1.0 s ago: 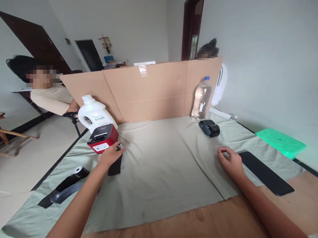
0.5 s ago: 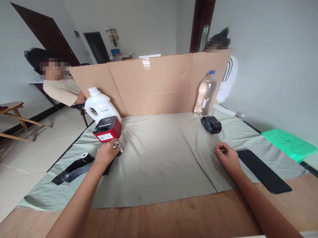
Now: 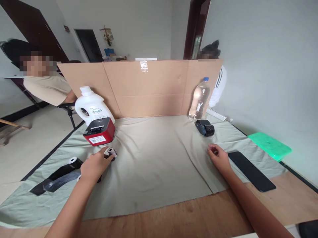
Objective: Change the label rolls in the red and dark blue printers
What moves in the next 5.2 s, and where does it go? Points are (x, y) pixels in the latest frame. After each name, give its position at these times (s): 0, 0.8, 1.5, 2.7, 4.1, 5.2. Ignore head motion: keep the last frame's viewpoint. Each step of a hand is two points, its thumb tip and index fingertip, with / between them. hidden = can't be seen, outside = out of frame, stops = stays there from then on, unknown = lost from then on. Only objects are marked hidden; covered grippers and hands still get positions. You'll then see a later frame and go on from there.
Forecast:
dark blue label printer: (205, 128) (204, 128) (162, 142) (158, 143) stops
left hand: (113, 155)/(109, 148) (164, 175)/(165, 161) (164, 181)/(164, 165) (148, 144)/(149, 142) (153, 132)/(153, 132) (156, 138)/(158, 134)
right hand: (208, 149)/(208, 147) (200, 128)/(209, 118) (155, 142)/(163, 129) (164, 135)/(162, 132) (165, 136)/(165, 131) (165, 135)/(166, 131)

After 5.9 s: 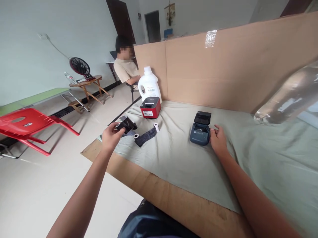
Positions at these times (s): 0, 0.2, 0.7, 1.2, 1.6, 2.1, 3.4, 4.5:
black label roll with white core: (124, 124) (116, 141) (128, 145) (129, 147) stops
black label roll with white core: (133, 125) (133, 125) (133, 125) (132, 122) (181, 120) (201, 131) (199, 131) hidden
left hand: (125, 129)/(123, 125) (118, 144)/(114, 141) (125, 142)/(116, 140) (134, 123)/(134, 119) (182, 118)/(179, 115) (206, 131)/(202, 127) (203, 138)/(195, 130) (199, 140)/(196, 140)
right hand: (212, 129)/(214, 125) (211, 130)/(213, 125) (211, 129)/(213, 125) (211, 129)/(213, 125) (209, 123)/(206, 120) (211, 118)/(204, 114) (200, 127)/(198, 125) (199, 129)/(201, 123)

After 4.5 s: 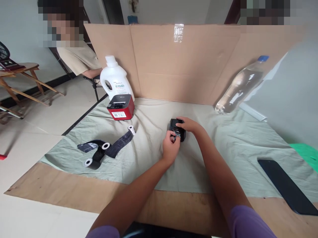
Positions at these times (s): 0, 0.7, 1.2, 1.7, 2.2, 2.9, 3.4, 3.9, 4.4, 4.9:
red label printer with black lid: (121, 107) (121, 107) (121, 107) (121, 107) (121, 107) (146, 104) (185, 122) (185, 124) stops
dark blue label printer: (177, 130) (184, 124) (225, 119) (228, 121) stops
black label roll with white core: (92, 163) (92, 163) (92, 163) (92, 163) (92, 163) (92, 163) (92, 163) (92, 163) (96, 155) (113, 125)
left hand: (177, 136)/(175, 136) (182, 120)/(180, 129) (225, 114)/(220, 121) (201, 116)/(199, 117) (106, 104)/(106, 105) (133, 105)/(138, 104) (174, 125)/(175, 119) (174, 138)/(168, 123) (105, 159)/(92, 151) (117, 124)/(111, 124)
right hand: (176, 124)/(177, 118) (197, 116)/(186, 120) unknown

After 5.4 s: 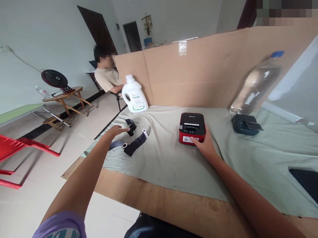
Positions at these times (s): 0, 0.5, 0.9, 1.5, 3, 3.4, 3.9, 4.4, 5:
black label roll with white core: (131, 129) (130, 130) (130, 130) (130, 130) (127, 130) (133, 115) (200, 117) (192, 122) (191, 127)
small black label roll: hidden hidden hidden (192, 123) (146, 122) stops
left hand: (131, 128)/(124, 126) (183, 127)/(182, 122) (183, 128)/(182, 122) (179, 128)/(180, 124) (179, 128)/(180, 124) (179, 128)/(179, 126) (193, 131)/(191, 124) (200, 130)/(194, 131) (192, 130)/(193, 140)
right hand: (191, 136)/(200, 122) (191, 136)/(201, 123) (190, 137)/(201, 122) (192, 123)/(189, 123) (131, 130)/(125, 129) (136, 113)/(138, 111) (197, 105)/(198, 111) (193, 116)/(193, 119) (191, 121)/(191, 121)

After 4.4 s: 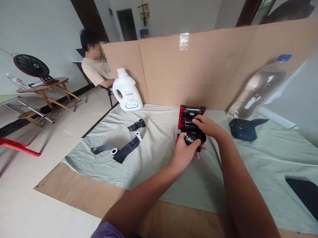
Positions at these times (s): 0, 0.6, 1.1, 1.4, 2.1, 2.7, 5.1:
red label printer with black lid: (191, 131) (191, 131) (191, 131) (192, 133) (191, 134) (191, 133) (131, 114)
black label roll with white core: (192, 128) (190, 132) (190, 135) hidden hidden hidden hidden
left hand: (201, 139)/(195, 139) (192, 137)/(193, 149) (193, 142)/(193, 155) (191, 142)/(191, 156) (179, 128)/(175, 134) (181, 129)/(177, 133) (119, 108)/(120, 110)
right hand: (193, 120)/(192, 124) (190, 125)/(189, 126) (202, 109)/(201, 110) (200, 128)/(200, 118) (203, 129)/(200, 121) (201, 130)/(199, 122) (132, 119)/(137, 113)

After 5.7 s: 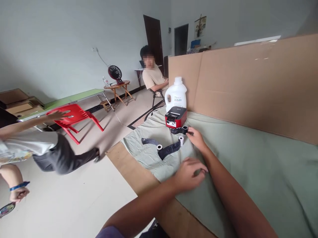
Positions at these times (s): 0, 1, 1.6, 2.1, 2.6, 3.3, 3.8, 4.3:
dark blue label printer: outside outside outside outside outside (228, 159) stops
left hand: (203, 171)/(207, 174) (207, 182)/(211, 186) (209, 181)/(215, 185) outside (311, 178)/(301, 157) (223, 168)/(221, 152) (218, 162)/(217, 147) (219, 160)/(217, 149)
right hand: (186, 133)/(185, 128) (183, 138)/(181, 132) (299, 180)/(294, 178) outside outside (230, 171)/(234, 161) (230, 175)/(240, 160) (226, 173)/(237, 162)

